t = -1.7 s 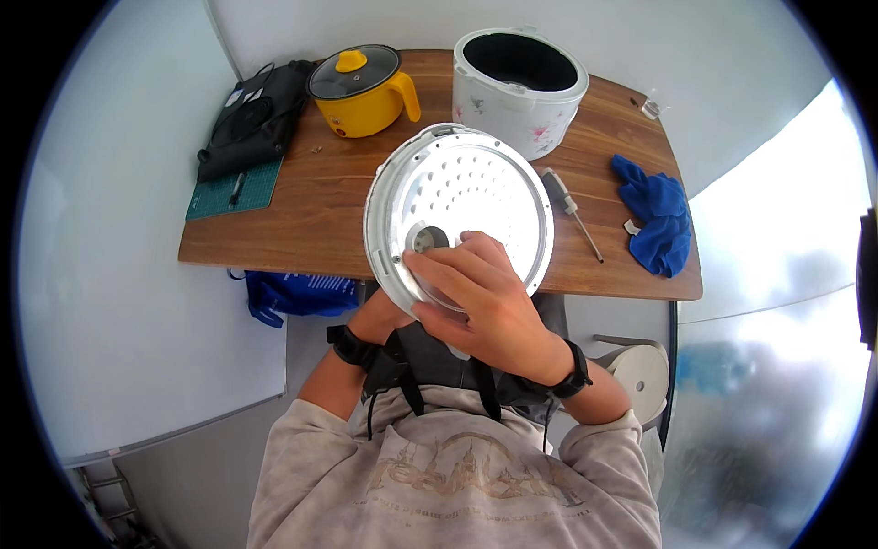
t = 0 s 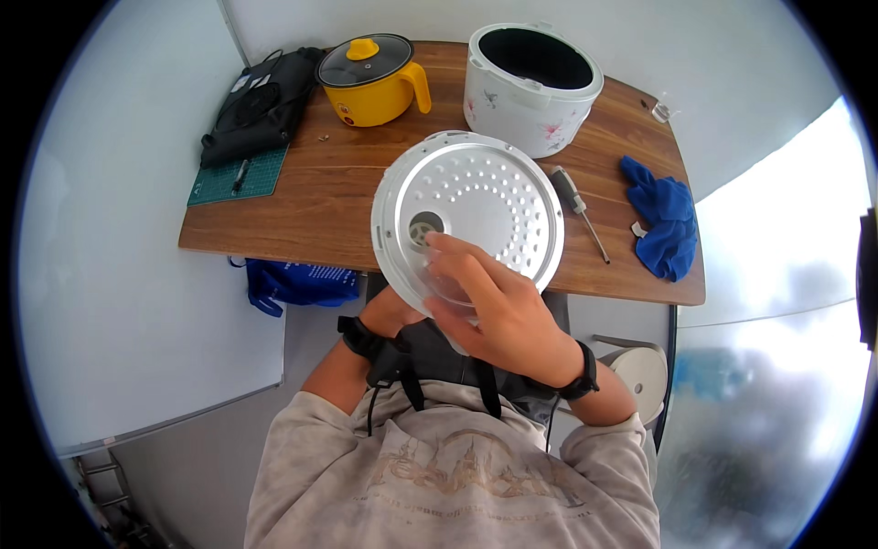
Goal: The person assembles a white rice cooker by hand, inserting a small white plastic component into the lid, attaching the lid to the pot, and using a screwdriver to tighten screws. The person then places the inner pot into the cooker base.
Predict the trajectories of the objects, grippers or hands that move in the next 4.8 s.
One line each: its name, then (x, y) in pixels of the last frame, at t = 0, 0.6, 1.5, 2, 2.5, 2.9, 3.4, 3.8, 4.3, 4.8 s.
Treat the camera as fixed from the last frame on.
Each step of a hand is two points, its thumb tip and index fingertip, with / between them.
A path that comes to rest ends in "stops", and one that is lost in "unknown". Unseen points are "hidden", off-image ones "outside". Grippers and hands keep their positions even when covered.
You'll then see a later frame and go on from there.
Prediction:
left hand: (449, 296)/(456, 241) (436, 279)/(451, 236) (368, 188)/(406, 189) (365, 189)/(397, 177) (364, 190)/(399, 181) (383, 191)/(407, 188) (387, 193)/(409, 190) (409, 203)/(406, 189) stops
right hand: (435, 306)/(434, 267) (523, 207)/(556, 167) (520, 203)/(525, 173) (528, 195)/(529, 172) (522, 197)/(526, 179) (529, 191)/(531, 173) (528, 198)/(529, 181) (525, 202)/(529, 187) (528, 184)/(513, 188) (523, 189)/(519, 189)

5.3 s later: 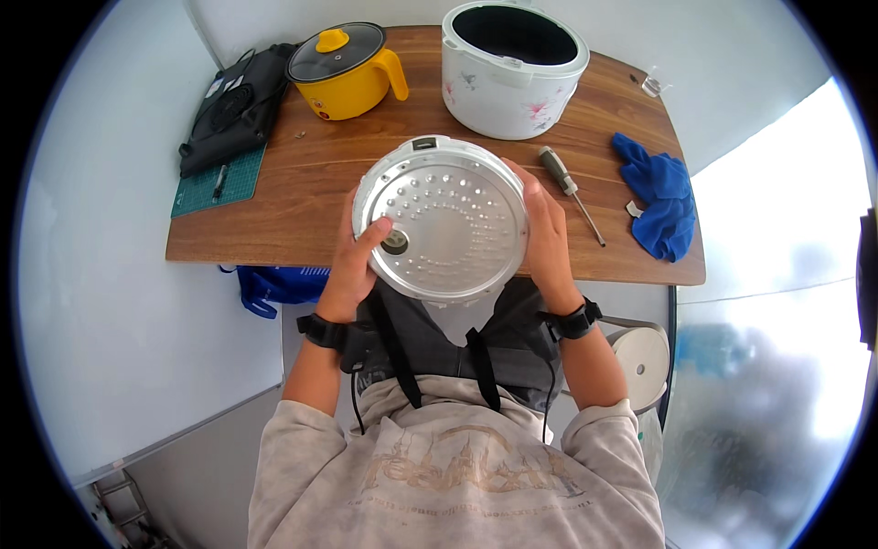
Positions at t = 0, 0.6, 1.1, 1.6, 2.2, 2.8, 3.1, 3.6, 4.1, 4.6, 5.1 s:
white rice cooker lid with metal inner plate: (440, 220) (435, 229) (434, 231) (449, 228) (469, 236) (461, 227) (465, 236) (461, 240) (463, 253) (470, 231) (468, 229)
left hand: (387, 219)/(379, 182) (368, 210)/(385, 197) (373, 210)/(384, 188) (355, 200)/(395, 194) (420, 237)/(416, 196) (420, 249)/(402, 186) (425, 264)/(406, 190) (424, 273)/(404, 194) (454, 315)/(433, 197) (456, 264)/(445, 184) (441, 257)/(419, 179)
right hand: (518, 183)/(502, 164) (512, 242)/(500, 181) (510, 243)/(497, 188) (529, 192)/(508, 197) (525, 186)/(531, 210) (525, 187)/(522, 188) (525, 163)/(515, 188) (527, 168)/(527, 199) (487, 246)/(511, 213) (476, 268)/(518, 171) (483, 250)/(530, 184)

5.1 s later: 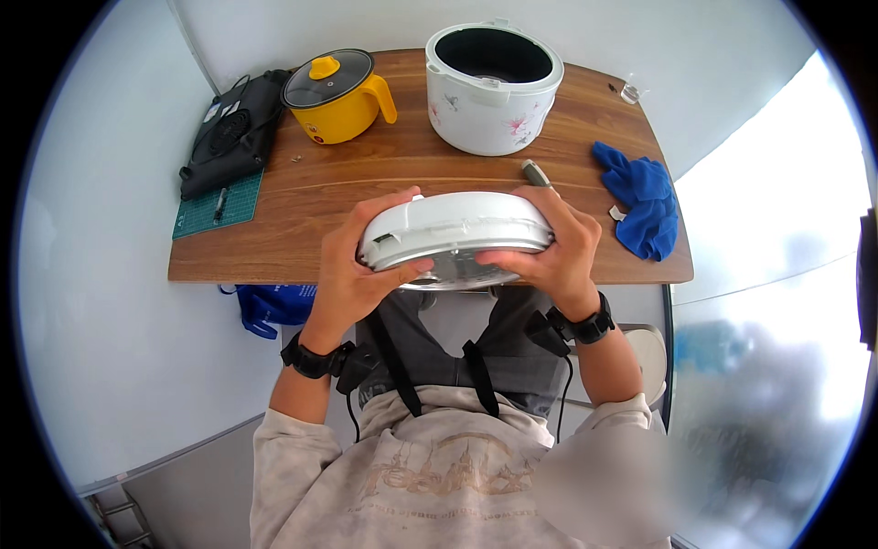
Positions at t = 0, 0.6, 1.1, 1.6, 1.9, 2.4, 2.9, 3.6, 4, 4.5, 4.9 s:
white rice cooker lid with metal inner plate: (456, 239) (437, 243) (431, 236) (446, 237) stops
gray and white handled screwdriver: (549, 192) (549, 192) (551, 197) (532, 166) (402, 192) (384, 216) (408, 224) (437, 221) (513, 238) stops
left hand: (433, 266)/(410, 195) (388, 206)/(389, 199) (382, 204)/(382, 199) (394, 223)/(389, 193) (395, 224)/(389, 194) (394, 224)/(390, 195) (394, 225)/(387, 194) (393, 224)/(388, 195) stops
right hand: (470, 257)/(510, 194) (531, 189)/(546, 173) (558, 207)/(559, 191) (567, 177)/(572, 162) (547, 191)/(536, 174) (486, 235)/(496, 202) (496, 244)/(497, 220) (536, 209)/(537, 200) (514, 228)/(524, 226) (504, 226)/(511, 242) (504, 227)/(508, 239)

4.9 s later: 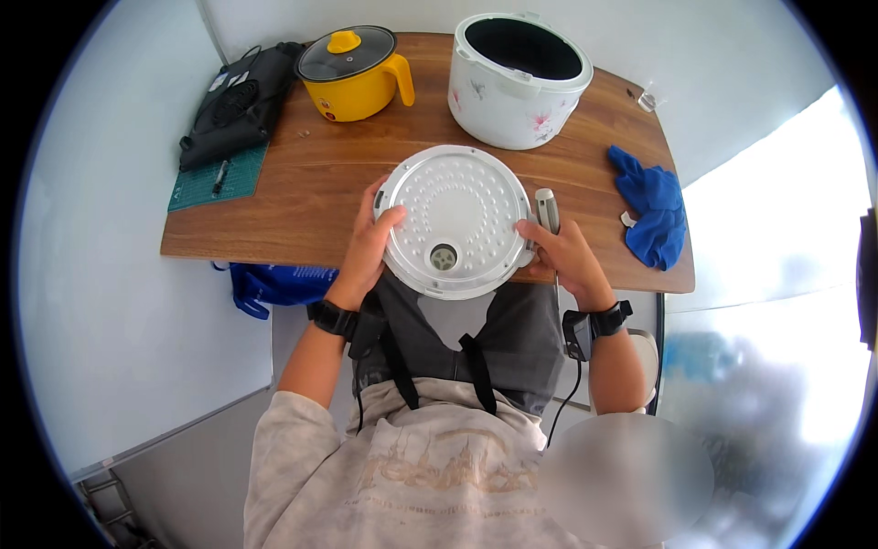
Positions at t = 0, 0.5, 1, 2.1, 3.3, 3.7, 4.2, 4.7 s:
white rice cooker lid with metal inner plate: (454, 222) (467, 204) (462, 198) (444, 213) (370, 185) (340, 174) (340, 173) (349, 170)
gray and white handled screwdriver: (551, 235) (584, 234) (576, 230) (545, 245) (575, 226) (569, 208) (570, 196) (568, 200)
left hand: (398, 205)/(396, 179) (396, 212)/(399, 178) (411, 250)/(401, 176) (394, 265)/(403, 193) (338, 244)/(343, 193) (321, 236)/(330, 196) (315, 236)/(328, 202) (325, 222)/(337, 194)
right hand: (519, 223)/(520, 234) (540, 231)/(545, 192) (546, 235)/(552, 177) (516, 246)/(506, 186) (545, 216)/(558, 203) (545, 207)/(555, 192) (544, 198)/(549, 176) (550, 207)/(557, 175)

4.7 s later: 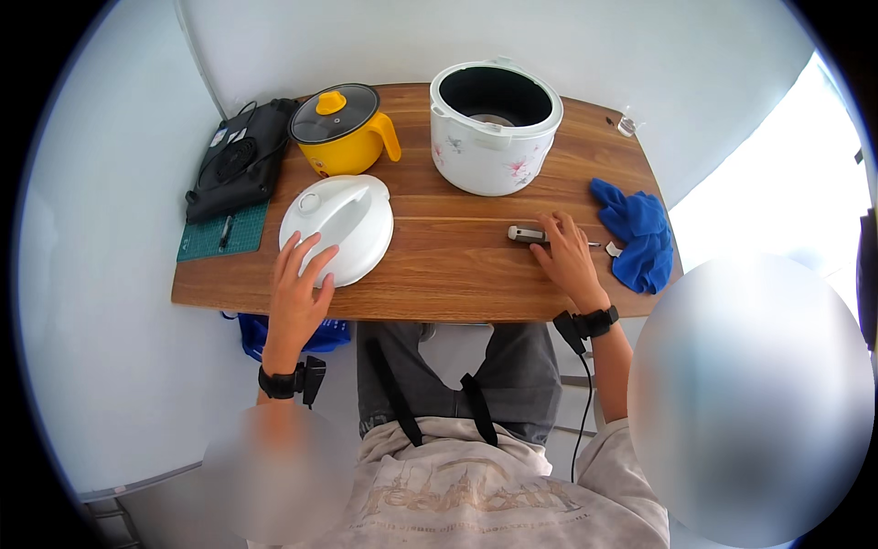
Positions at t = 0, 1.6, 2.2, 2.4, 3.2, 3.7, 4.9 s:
gray and white handled screwdriver: (553, 239) (610, 246) (589, 246) (580, 253) (605, 309) (613, 321) (558, 323)
white floral rice cooker body: (495, 128) (491, 172) (476, 202) (470, 203) (468, 207) (465, 207) (459, 206)
left hand: (325, 277)/(334, 251) (429, 193)/(458, 186) (374, 188)/(401, 194) (371, 180)/(403, 184) (507, 274)/(503, 229) (504, 274)/(506, 226) (494, 277)/(494, 233)
right hand: (536, 247)/(540, 216) (593, 233)/(590, 223) (558, 239)/(565, 195) (544, 250)/(554, 209) (609, 306)/(631, 296) (651, 330)/(657, 329) (574, 349)/(589, 335)

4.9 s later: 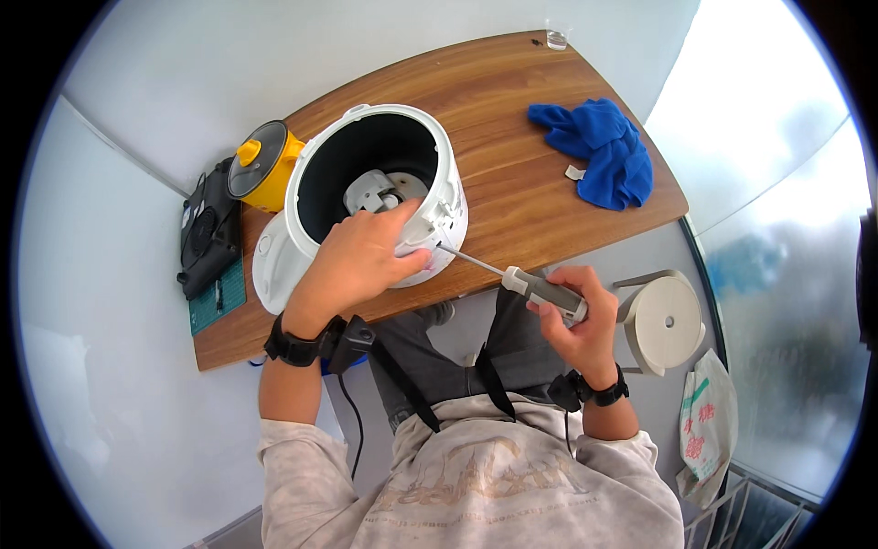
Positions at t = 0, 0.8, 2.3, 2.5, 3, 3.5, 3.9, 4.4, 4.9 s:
gray and white handled screwdriver: (514, 279) (495, 284) (485, 289) (485, 289) (530, 299) (548, 250) (555, 208) (488, 124) (489, 125)
white floral rice cooker body: (376, 196) (370, 196) (368, 199) (368, 200) (373, 200) (389, 216) (396, 216) (410, 212) (413, 209)
left hand: (425, 254)/(417, 209) (417, 253)/(430, 201) (419, 252)/(427, 211) (419, 249)/(428, 210) (357, 251)/(370, 248) (424, 270)/(425, 266) (346, 210)/(337, 193) (328, 197)/(323, 194) (328, 189)/(326, 178)
right hand: (542, 302)/(555, 281) (504, 310)/(503, 279) (489, 312)/(488, 284) (489, 314)/(489, 285) (532, 321)/(532, 295) (533, 281)/(536, 257) (512, 218)/(528, 206) (468, 155)/(494, 144) (482, 151)/(499, 144)

